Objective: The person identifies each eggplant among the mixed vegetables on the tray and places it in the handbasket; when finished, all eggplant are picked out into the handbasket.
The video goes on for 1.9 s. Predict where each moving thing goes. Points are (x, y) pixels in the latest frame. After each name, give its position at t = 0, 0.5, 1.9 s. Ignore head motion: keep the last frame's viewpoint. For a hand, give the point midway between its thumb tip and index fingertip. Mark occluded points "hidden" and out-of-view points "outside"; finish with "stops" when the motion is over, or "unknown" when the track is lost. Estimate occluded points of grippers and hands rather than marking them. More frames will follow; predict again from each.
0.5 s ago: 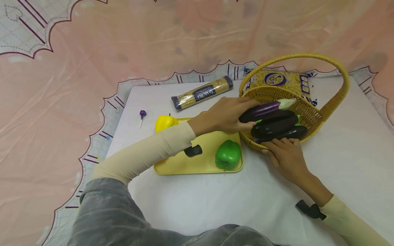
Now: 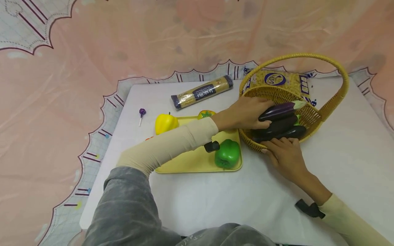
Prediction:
left hand: (269, 115) (276, 115) (282, 119)

